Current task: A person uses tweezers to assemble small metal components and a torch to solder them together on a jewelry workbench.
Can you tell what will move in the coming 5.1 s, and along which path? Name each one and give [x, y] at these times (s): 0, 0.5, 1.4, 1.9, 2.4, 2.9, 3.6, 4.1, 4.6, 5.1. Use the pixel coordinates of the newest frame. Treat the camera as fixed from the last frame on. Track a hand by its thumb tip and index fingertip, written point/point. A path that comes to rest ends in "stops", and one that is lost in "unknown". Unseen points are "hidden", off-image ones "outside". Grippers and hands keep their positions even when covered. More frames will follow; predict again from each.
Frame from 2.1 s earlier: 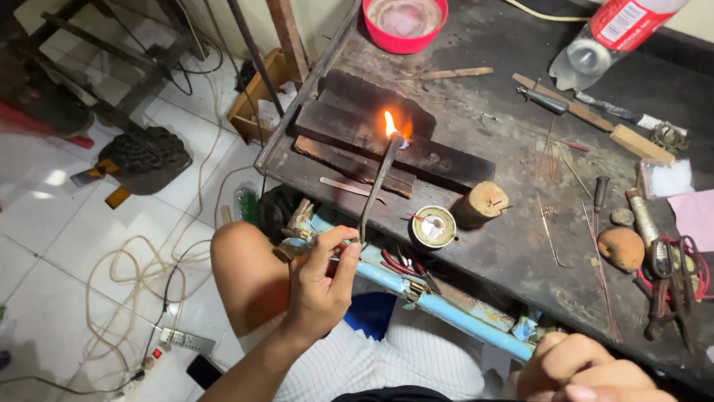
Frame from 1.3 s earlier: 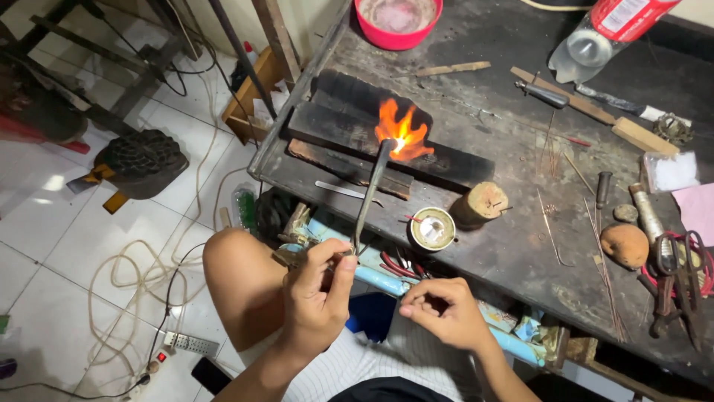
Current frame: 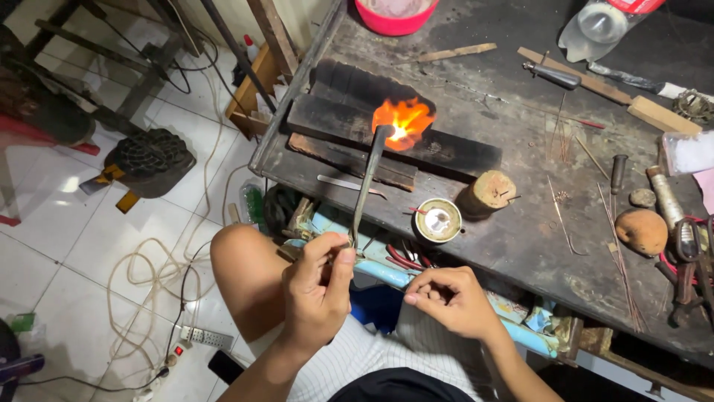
left hand: [350, 256]/[348, 238] [352, 254]/[349, 236] [350, 251]/[348, 233] [347, 248]/[345, 231] [347, 249]/[345, 231] [347, 245]/[343, 227] stops

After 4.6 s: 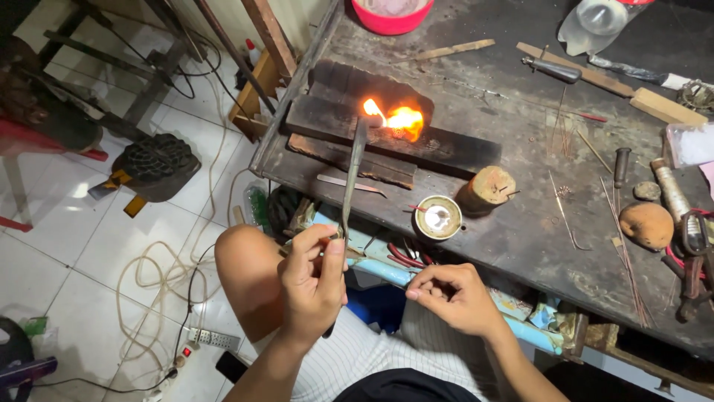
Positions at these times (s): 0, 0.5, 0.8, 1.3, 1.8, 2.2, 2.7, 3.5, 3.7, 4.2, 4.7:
gas soldering torch: [348, 199] [353, 201] [355, 199] [355, 194] [314, 182] [318, 184] [325, 185] [332, 189] [337, 191] [348, 191] [354, 194]
left hand: [341, 248]/[335, 227] [344, 250]/[340, 230] [346, 245]/[343, 226] [345, 243]/[341, 223] [299, 215]/[298, 199] [301, 213]/[300, 200] [309, 218]/[306, 202] [319, 228]/[315, 208] [325, 232]/[320, 212] [336, 234]/[334, 216] [342, 238]/[341, 220]

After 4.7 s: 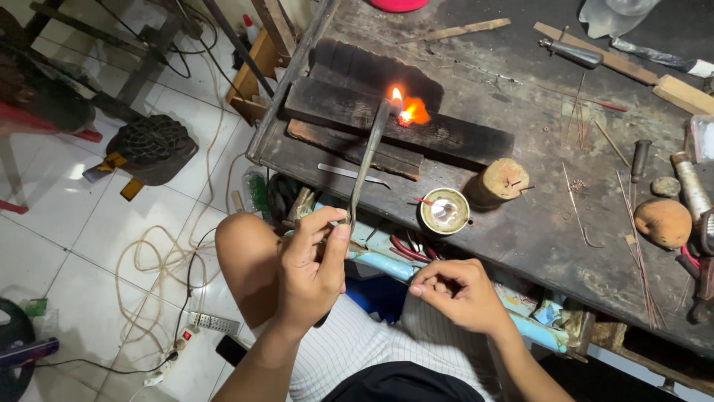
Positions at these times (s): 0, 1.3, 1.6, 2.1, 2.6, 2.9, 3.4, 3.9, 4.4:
right hand: [415, 291]/[415, 289] [417, 290]/[416, 289] [417, 290]/[416, 289] [417, 290]/[415, 289] [417, 291]/[416, 289] [417, 290]/[417, 290] [418, 289]/[418, 289] [427, 274]/[428, 277] [441, 260]/[439, 272]

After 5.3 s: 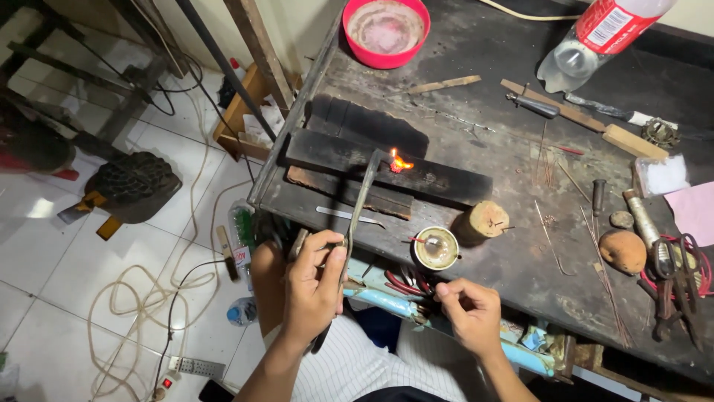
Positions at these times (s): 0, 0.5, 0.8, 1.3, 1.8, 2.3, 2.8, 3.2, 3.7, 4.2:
gas soldering torch: [355, 218] [362, 220] [302, 209] [199, 52] [261, 126] hidden hidden hidden hidden hidden
curved steel tweezers: [348, 216] [348, 216] [348, 216] [348, 216] [348, 216] [348, 216] [348, 216] [362, 226] [378, 175] [380, 175]
light blue workbench drawer: [408, 301] [408, 301] [408, 301] [408, 301] [424, 287] [421, 301] [420, 311] [415, 320] [420, 325] [420, 325]
left hand: [342, 255]/[343, 239] [351, 252]/[350, 235] [300, 241]/[295, 226] [187, 80]/[189, 39] [268, 104]/[269, 108] [277, 148]/[275, 143] [310, 205]/[313, 203] [354, 226]/[354, 225] [361, 182]/[370, 171] [358, 182]/[368, 177]
right hand: [441, 288]/[438, 303] [445, 285]/[444, 300] [449, 286]/[445, 298] [466, 299]/[465, 311] [475, 317]/[483, 319] [449, 344]/[452, 314] [456, 359]/[455, 339] [461, 383]/[435, 369] [433, 358]/[434, 352] [440, 353]/[440, 348]

